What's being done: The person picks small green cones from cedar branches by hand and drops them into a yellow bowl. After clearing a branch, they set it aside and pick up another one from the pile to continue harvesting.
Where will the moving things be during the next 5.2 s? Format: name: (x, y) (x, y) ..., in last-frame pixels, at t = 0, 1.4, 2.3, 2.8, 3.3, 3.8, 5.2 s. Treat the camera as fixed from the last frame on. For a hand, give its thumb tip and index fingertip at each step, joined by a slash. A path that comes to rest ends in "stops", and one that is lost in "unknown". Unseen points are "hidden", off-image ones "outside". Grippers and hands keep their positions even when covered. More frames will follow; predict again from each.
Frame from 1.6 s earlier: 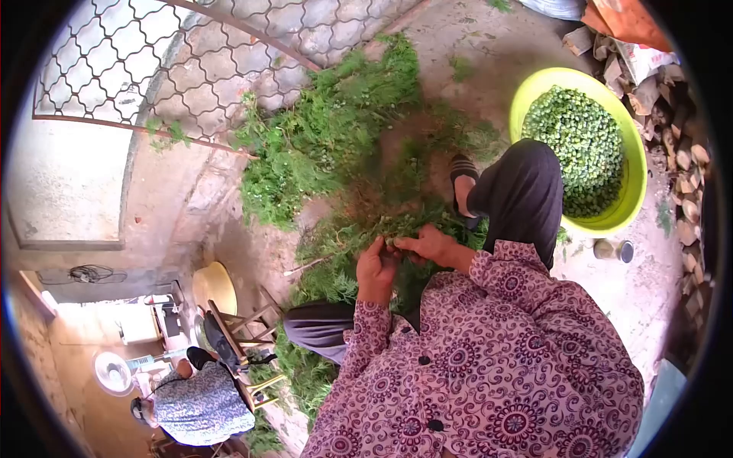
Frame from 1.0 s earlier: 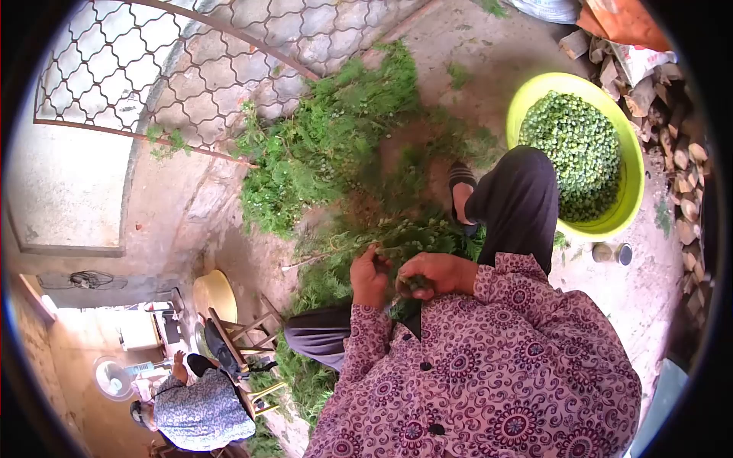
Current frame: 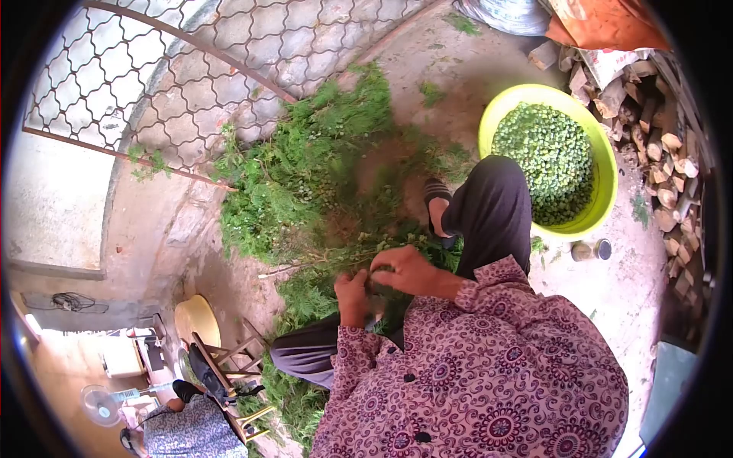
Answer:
cedar branch with green cones: (349, 256) (365, 209) (310, 186) (314, 177) (270, 187) (266, 190) (272, 194)
left hand: (364, 268)/(366, 270) (314, 275)/(318, 267) (324, 211)/(323, 201) (329, 196)/(336, 201) (283, 188)/(294, 196) (266, 188)/(277, 185) (287, 186)/(294, 183)
right hand: (378, 276)/(377, 267) (369, 191)/(375, 199) (296, 200)/(308, 194) (299, 188)/(310, 177) (286, 181)/(283, 168) (289, 201)/(284, 181) (292, 207)/(287, 196)

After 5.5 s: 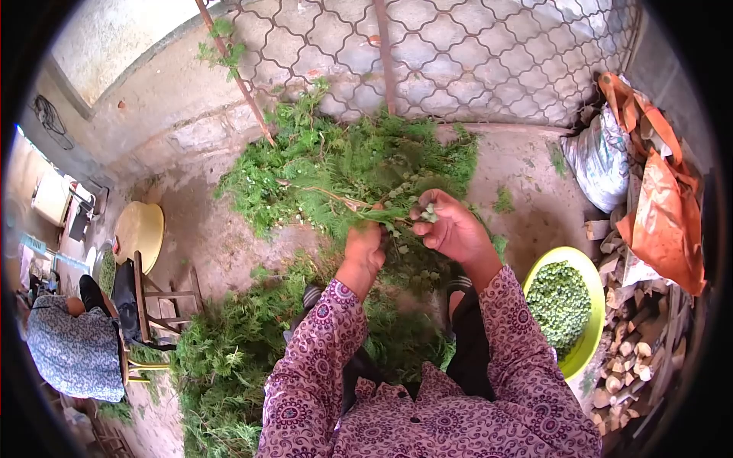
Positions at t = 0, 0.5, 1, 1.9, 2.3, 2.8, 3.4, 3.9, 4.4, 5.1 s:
cedar branch with green cones: (369, 210) (368, 210) (362, 206) (370, 206) (367, 208) (349, 205) (355, 209) (356, 208) (361, 208) (334, 190)
handful of small green cones: (427, 214) (404, 235) (418, 223) hidden hidden hidden (399, 234) (422, 241) hidden hidden
left hand: (380, 206)/(384, 209) (373, 204)/(375, 208) (364, 203)/(370, 202) (380, 208)/(384, 208) (375, 209)/(380, 211) (351, 197)/(356, 196) (355, 199)/(363, 204) (350, 214)/(354, 197) (351, 196)/(361, 195) (326, 180)/(334, 187)
right hand: (437, 204)/(429, 202) (397, 240)/(402, 228) (425, 214)/(417, 211) (392, 237)/(398, 226) (394, 235)/(396, 236) (388, 234)/(391, 232) (385, 242)/(391, 241) (427, 232)/(413, 234) (382, 266)/(395, 251) (563, 244)/(568, 234)

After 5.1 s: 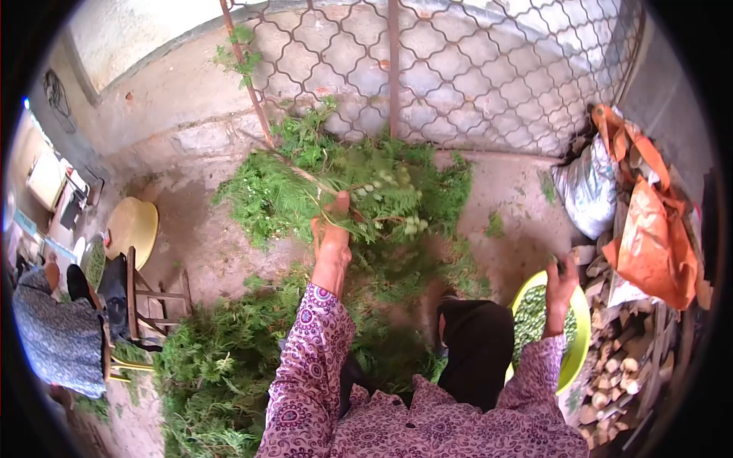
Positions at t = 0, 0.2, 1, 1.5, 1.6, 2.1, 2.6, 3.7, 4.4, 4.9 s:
cedar branch with green cones: (346, 204) (350, 205) (373, 199) (377, 197) (376, 200) (381, 206) (378, 205) (362, 212) (366, 211) (366, 218)
handful of small green cones: hidden hidden hidden (414, 246) (437, 225) (424, 228) (417, 229) hidden hidden hidden
left hand: (340, 194)/(346, 201) (353, 193)/(356, 206) (385, 208)/(387, 210) (384, 202)/(382, 218) (379, 199)/(382, 218) (381, 219)/(384, 218) (381, 213)/(382, 214) (355, 210)/(351, 221) (362, 200)/(361, 221) (365, 202)/(358, 224)
right hand: (552, 262)/(556, 254) (558, 307)/(568, 296) (397, 234)/(403, 215) (412, 254)/(409, 250) (440, 228)/(435, 226) (412, 233)/(422, 222) (411, 231)/(421, 225) (436, 221)/(439, 230) (428, 246)/(425, 228) (415, 268)/(429, 254)

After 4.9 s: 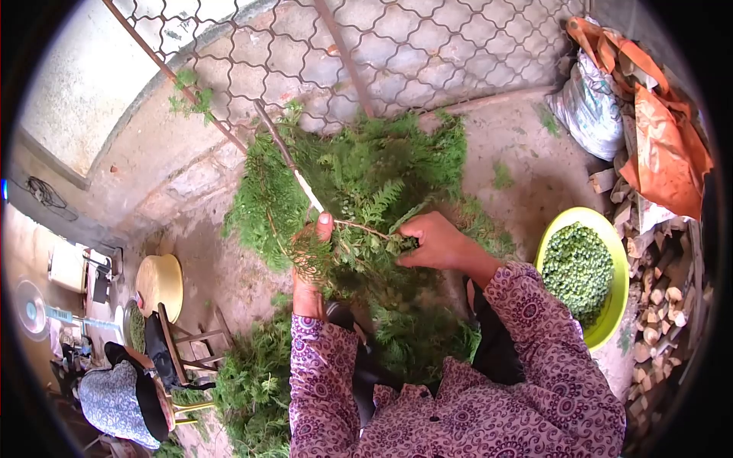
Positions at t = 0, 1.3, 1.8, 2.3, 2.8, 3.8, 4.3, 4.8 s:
cedar branch with green cones: (334, 224) (360, 266) (368, 269) (369, 263) (368, 270) (369, 273) (367, 276) (368, 279)
left hand: (326, 211)/(330, 233) (397, 247)/(393, 264) (375, 228)/(380, 228) (367, 205)/(373, 206) (389, 227)/(381, 213) (367, 215)/(388, 221) (375, 217)/(393, 228) (374, 220)/(388, 233)
right hand: (402, 260)/(414, 242) (434, 269)/(422, 256) (438, 211)/(424, 192) (409, 226)/(404, 206) (402, 232)/(394, 210) (393, 224)/(404, 221) (385, 234)/(395, 229) (385, 235)/(391, 229)

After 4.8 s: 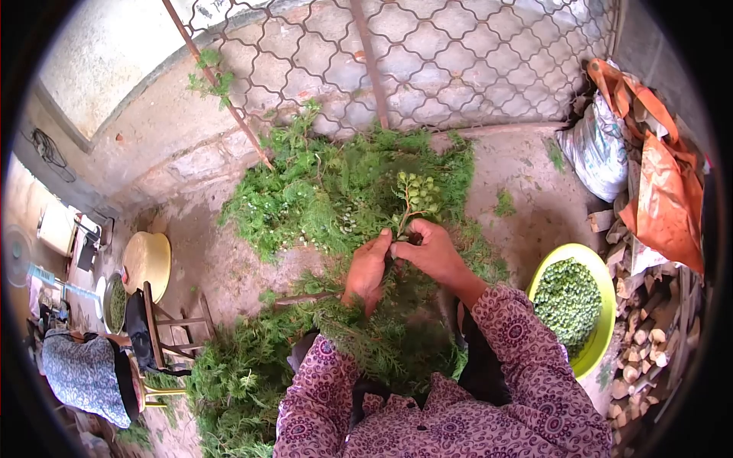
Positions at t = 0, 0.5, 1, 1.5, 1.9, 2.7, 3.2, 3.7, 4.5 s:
handful of small green cones: (413, 238) (416, 241) (419, 245) (420, 244) (420, 243) hidden hidden (416, 272) hidden
left hand: (386, 231)/(398, 245) (385, 233)/(396, 244) (381, 232)/(390, 241) (380, 235)/(393, 240) (397, 236)/(398, 244) (396, 237)/(399, 240) (395, 239)/(396, 241) (392, 236)/(391, 234) (410, 246)/(412, 247)
right hand: (396, 247)/(402, 242) (399, 246)/(401, 248) (414, 229)/(410, 230) (398, 260)/(399, 249) (422, 230)/(418, 232) (405, 252)/(409, 249) (399, 253)/(402, 257) (407, 255)/(407, 267) (414, 245)/(419, 237)

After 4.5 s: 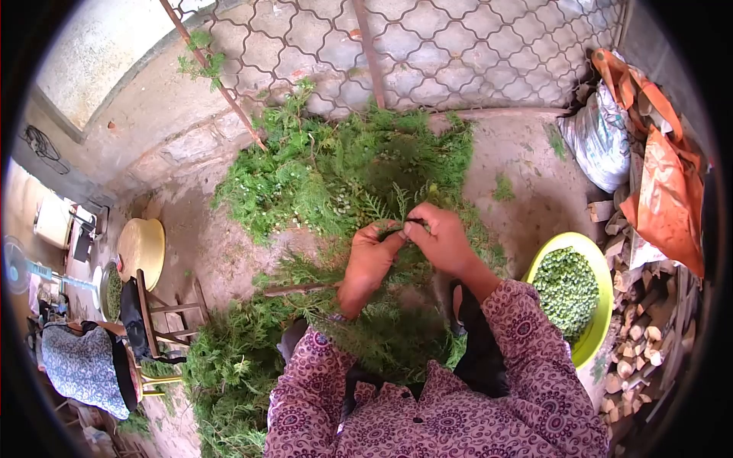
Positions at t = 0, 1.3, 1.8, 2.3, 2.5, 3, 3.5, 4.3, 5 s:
cedar branch with green cones: (369, 281) (348, 284) (346, 270) (358, 253) (361, 249) (361, 255) (355, 259) (364, 263) (364, 268)
left hand: (404, 231)/(405, 231) (356, 221)/(359, 225) (346, 205)/(349, 208) (362, 198)/(363, 202) (366, 198)/(367, 198) (360, 203)/(362, 199) (351, 205)/(357, 204) (371, 220)/(371, 218) (373, 221)/(373, 216)
right hand: (408, 229)/(414, 221) (411, 231)/(417, 216) (402, 193)/(403, 189) (419, 197)/(416, 190) (414, 196)/(411, 185) (410, 206)/(408, 212) (399, 218)/(408, 219) (421, 186)/(412, 190) (410, 207)/(403, 202)

